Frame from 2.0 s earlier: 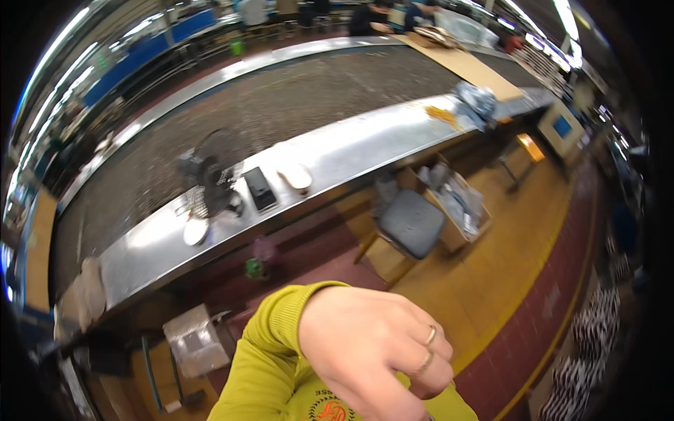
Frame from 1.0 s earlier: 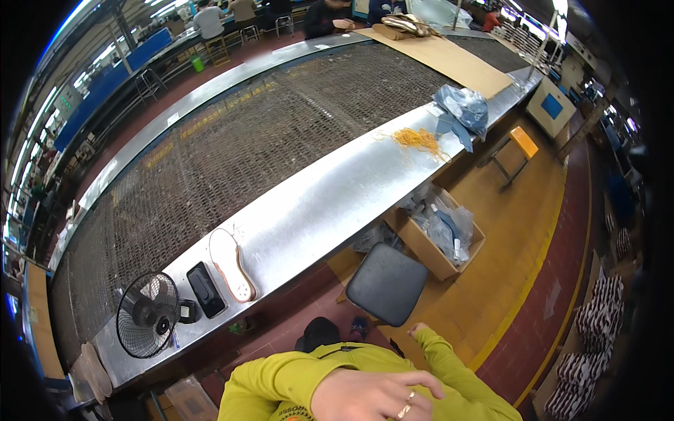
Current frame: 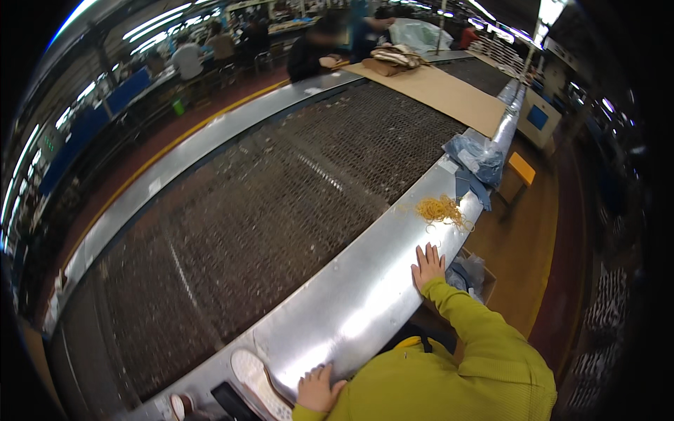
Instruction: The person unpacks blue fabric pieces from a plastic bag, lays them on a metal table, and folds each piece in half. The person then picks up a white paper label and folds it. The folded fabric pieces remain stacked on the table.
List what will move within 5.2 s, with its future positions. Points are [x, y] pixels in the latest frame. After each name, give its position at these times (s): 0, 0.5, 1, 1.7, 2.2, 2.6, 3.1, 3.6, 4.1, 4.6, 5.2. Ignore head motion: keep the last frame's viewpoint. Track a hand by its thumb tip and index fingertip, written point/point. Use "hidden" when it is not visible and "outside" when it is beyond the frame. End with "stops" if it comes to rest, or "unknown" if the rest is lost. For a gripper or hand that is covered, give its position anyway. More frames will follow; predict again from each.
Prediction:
clear plastic bag of blue fabric: [475, 159] [475, 159] [470, 162] [476, 162] [419, 252] [404, 261] [406, 266] [421, 268] [406, 265] [385, 271] [387, 272]
left hand: [346, 381]/[329, 365] [366, 340]/[330, 336] [356, 336]/[329, 333] [361, 334]/[341, 327] [416, 265]/[414, 255] [418, 252]/[412, 240] [421, 259]/[406, 249] [424, 263]/[398, 230] [425, 257]/[421, 250] [428, 257]/[422, 253] [434, 253]/[432, 244]
right hand: [413, 268]/[420, 248] [454, 205]/[467, 180] [478, 152]/[482, 148] [493, 129]/[490, 122] [432, 226]/[424, 218] [438, 246]/[432, 238] [430, 242]/[426, 237] [431, 261]/[427, 256] [433, 250]/[427, 247] [430, 250]/[432, 247] [424, 229]/[417, 226]

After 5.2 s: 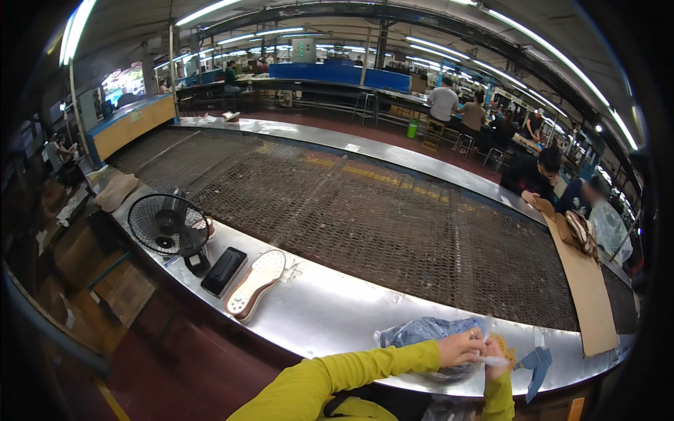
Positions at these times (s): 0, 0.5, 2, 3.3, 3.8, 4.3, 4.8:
clear plastic bag of blue fabric: [430, 342] [444, 339] [449, 353] [478, 343] [444, 341] [511, 343] [526, 359]
stack of blue fabric pieces: hidden hidden [439, 355] [489, 313] [419, 327] [386, 314] [433, 304]
yellow rubber band: hidden hidden hidden hidden [375, 339] [352, 329] [382, 341]
left hand: [473, 363]/[481, 353] [436, 274]/[433, 274] [408, 360]/[460, 325] [457, 265]/[469, 285] [362, 307]/[395, 325] [336, 296]/[367, 318] [407, 338]/[436, 291]
right hand: [484, 348]/[483, 341] [497, 351]/[511, 338] [457, 373]/[458, 363] [483, 320]/[498, 288] [478, 337]/[497, 313] [576, 295]/[571, 287] [568, 348]/[578, 335]

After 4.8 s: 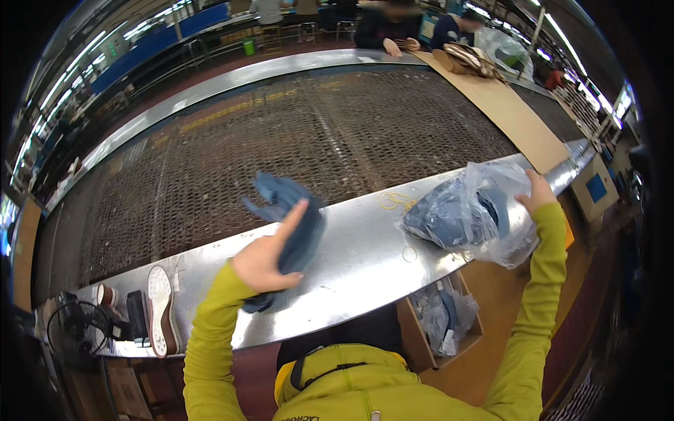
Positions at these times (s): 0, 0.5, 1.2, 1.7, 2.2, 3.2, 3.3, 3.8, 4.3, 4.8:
stack of blue fabric pieces: [295, 234] [309, 281] [310, 285] [312, 292] [312, 292] [316, 286] [310, 279] [286, 237] [309, 254] [299, 257]
yellow rubber band: [270, 305] [308, 290] [311, 287] [345, 263] [409, 246] [393, 255] stops
curved blue fabric piece: hidden hidden hidden hidden hidden hidden hidden [287, 226] [311, 243] [288, 258]
left hand: [302, 279]/[300, 209] [273, 304]/[244, 271] [324, 307]/[302, 269] [289, 310]/[312, 288] [289, 315]/[311, 292] [289, 303]/[294, 277] [288, 293]/[289, 271] [244, 254]/[253, 239] [280, 279]/[268, 253] [262, 256]/[264, 236]
right hand: [519, 186]/[524, 168] [342, 311]/[345, 310] [323, 292]/[329, 292] [366, 257]/[374, 258] [404, 250]/[407, 245] [356, 301]/[342, 269] [353, 285]/[339, 260] [338, 240]/[320, 214] [343, 242]/[345, 232] [296, 278]/[291, 239]

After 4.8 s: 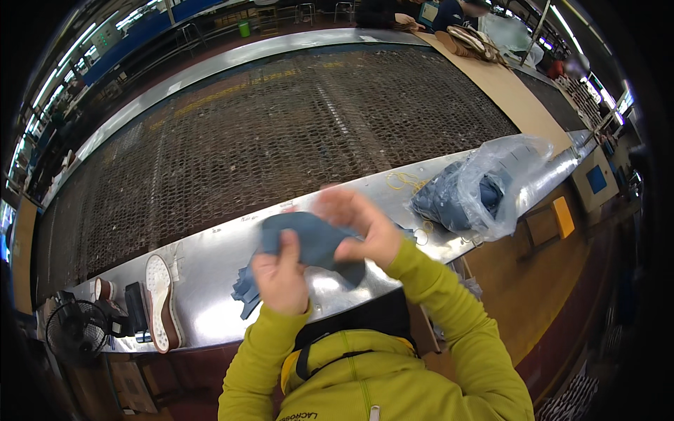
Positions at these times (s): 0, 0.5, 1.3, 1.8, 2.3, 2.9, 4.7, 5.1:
stack of blue fabric pieces: [305, 263] [305, 263] [305, 263] [328, 233] [317, 227] [287, 230] stops
curved blue fabric piece: [311, 238] [315, 279] [320, 281] [320, 281] [320, 281] [320, 281] hidden hidden
curved blue fabric piece: hidden [310, 230] [310, 230] [324, 228] [315, 221] [285, 224] [313, 279] [317, 275]
left hand: [288, 236]/[288, 213] [261, 310]/[258, 296] [249, 315]/[237, 299] [293, 279]/[290, 239] [283, 263]/[288, 221] [242, 258]/[230, 249] [265, 335]/[258, 331] [230, 277]/[219, 269]
right hand: [327, 259]/[318, 216] [358, 277]/[349, 259] [401, 248]/[401, 234] [376, 260]/[371, 227] [362, 245]/[349, 215] [342, 228]/[347, 220] [387, 272]/[385, 265] [369, 238]/[372, 233]

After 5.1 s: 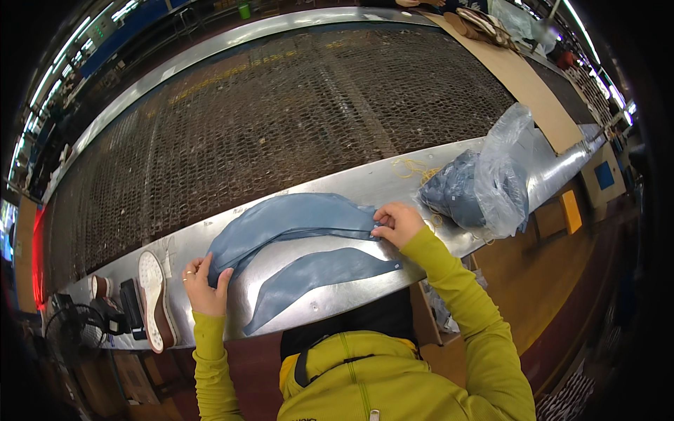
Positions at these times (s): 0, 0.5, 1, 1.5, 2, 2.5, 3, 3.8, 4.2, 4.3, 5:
curved blue fabric piece: [292, 214] [286, 213] [288, 214] [287, 212] [288, 213] [312, 247] [317, 275] [314, 272] stops
curved blue fabric piece: hidden hidden hidden hidden hidden [278, 215] [278, 215] [278, 215] [281, 214] [282, 214] [293, 223]
left hand: [226, 272]/[214, 264] [223, 269]/[211, 264] [227, 266]/[215, 262] [231, 268]/[220, 259] [238, 270]/[223, 262] [238, 296]/[239, 287] [257, 336]/[251, 322] [249, 329]/[244, 314] [239, 270]/[228, 264] [240, 271]/[229, 264] [231, 259]/[221, 260]
right hand: [376, 229]/[380, 224] [370, 222]/[373, 216] [372, 226]/[375, 220] [374, 215]/[376, 214] [371, 205]/[369, 203] [395, 249]/[391, 249] [400, 263]/[399, 259] [392, 261]/[382, 241] [370, 212]/[370, 202] [370, 214]/[371, 204] [373, 227]/[376, 220]

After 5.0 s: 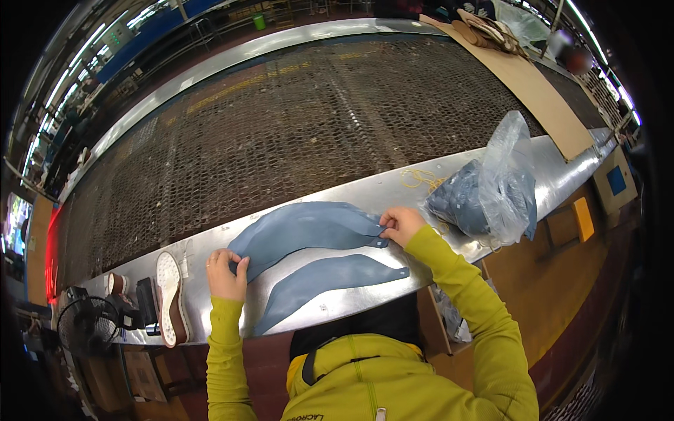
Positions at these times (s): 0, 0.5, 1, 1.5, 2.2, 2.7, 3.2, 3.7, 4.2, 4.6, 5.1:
curved blue fabric piece: [307, 229] [316, 236] [319, 235] [328, 275] stops
curved blue fabric piece: hidden hidden hidden [291, 220] [291, 220] [291, 220] [291, 220] [287, 219] [305, 218] [305, 232] [303, 234]
left hand: [248, 261]/[237, 263] [264, 268]/[254, 265] [270, 272]/[260, 272] [274, 312]/[265, 304] [266, 331]/[261, 306] [265, 331]/[267, 307] [255, 289]/[245, 270] [250, 259]/[228, 239] [259, 257]/[239, 233] [268, 268]/[246, 236] [260, 271]/[243, 262]
right hand: [384, 234]/[386, 228] [404, 233]/[405, 228] [384, 238]/[390, 229] [393, 273]/[393, 263] [408, 281]/[395, 260] [407, 280]/[393, 259] [391, 247]/[386, 237] [341, 219]/[344, 206] [369, 233]/[373, 225] [386, 247]/[385, 240] [397, 247]/[394, 241]

